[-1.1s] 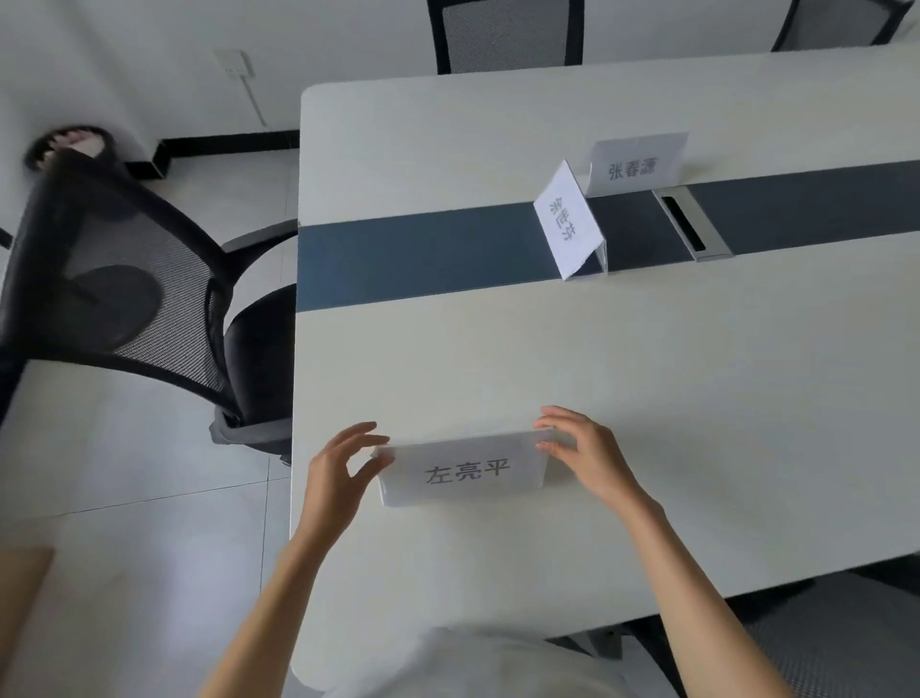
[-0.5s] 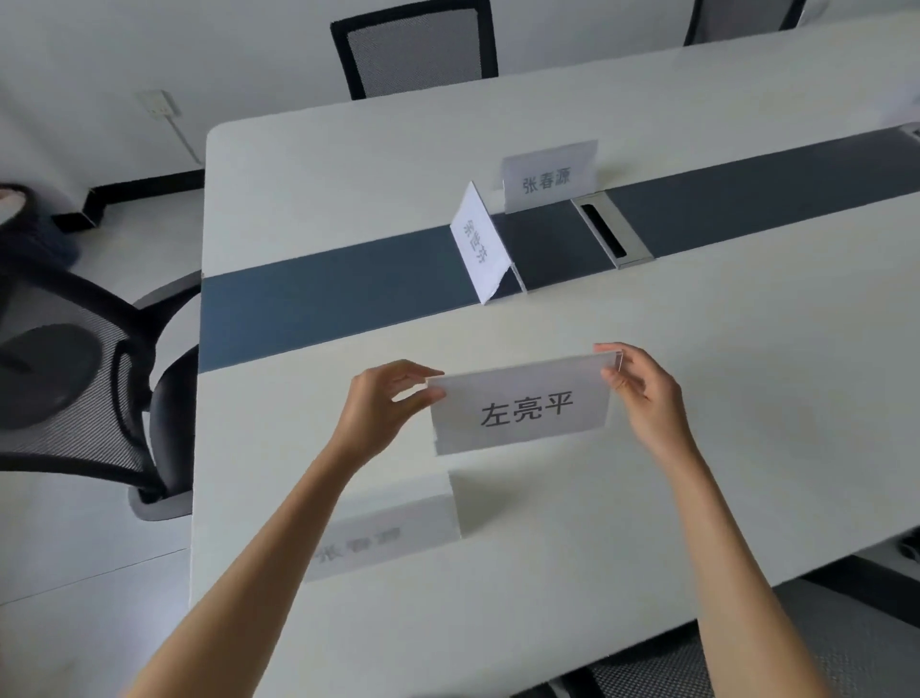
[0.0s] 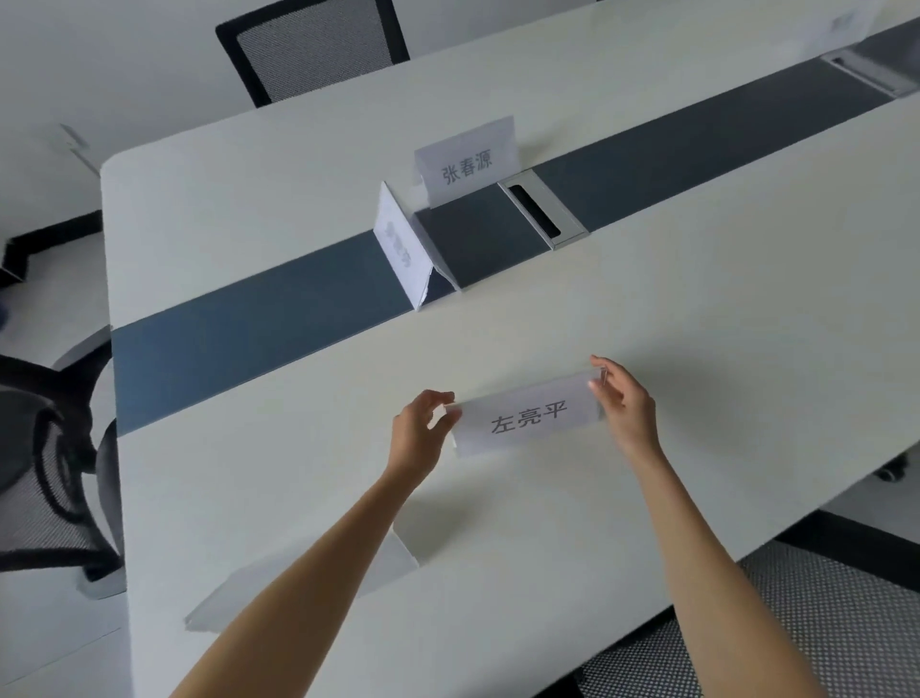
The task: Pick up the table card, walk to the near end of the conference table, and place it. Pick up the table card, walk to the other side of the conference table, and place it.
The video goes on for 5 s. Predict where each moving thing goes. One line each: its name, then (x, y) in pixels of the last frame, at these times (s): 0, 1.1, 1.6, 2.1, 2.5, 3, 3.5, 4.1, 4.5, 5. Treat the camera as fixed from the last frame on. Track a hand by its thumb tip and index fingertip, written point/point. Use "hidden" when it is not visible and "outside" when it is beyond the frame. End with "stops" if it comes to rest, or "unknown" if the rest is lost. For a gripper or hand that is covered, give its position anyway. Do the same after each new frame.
white table card reading 左亮平: (528, 414) (541, 282) (552, 269) stops
white table card reading 张春源: (305, 583) (305, 583) (305, 583) (305, 583) (296, 599) outside outside outside outside outside
left hand: (456, 411)/(453, 400) (509, 332)/(488, 286) (494, 331)/(489, 306) (259, 473)/(283, 451) (165, 624)/(185, 594) (106, 684)/(138, 645) outside outside outside outside
right hand: (591, 381)/(590, 363) (608, 297)/(595, 263) (604, 295)/(605, 265) (416, 484)/(411, 457) (381, 581)/(384, 515) outside outside outside outside outside

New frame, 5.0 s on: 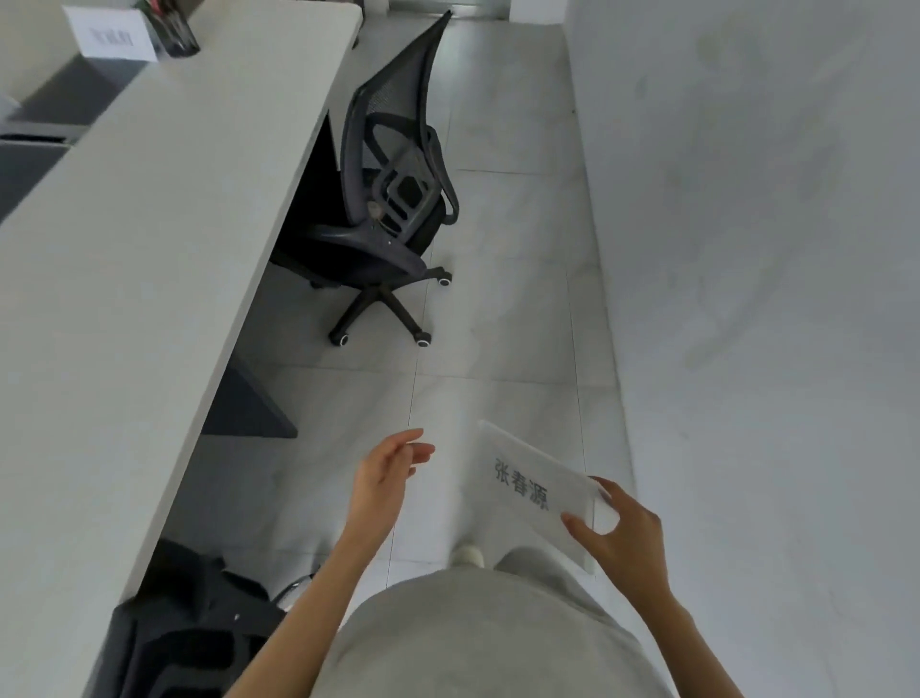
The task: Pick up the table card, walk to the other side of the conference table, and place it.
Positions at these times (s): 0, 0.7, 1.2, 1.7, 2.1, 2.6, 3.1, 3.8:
white table card reading 张春源: (535, 491) (349, 187) (162, 153) (103, 133) (99, 111) (109, 124) (103, 125) (89, 119)
left hand: (405, 449)/(426, 435) (321, 272)/(328, 259) (123, 228)/(118, 216) (68, 181)/(62, 180) (68, 142)/(55, 141) (85, 156)/(79, 160) (84, 153)/(83, 158) (73, 147)/(72, 151)
right hand: (563, 516)/(578, 480) (378, 183)/(369, 178) (193, 144)/(185, 146) (133, 116)/(118, 101) (136, 108)/(122, 95) (139, 115)/(127, 100) (138, 114)/(139, 113) (119, 107)/(125, 107)

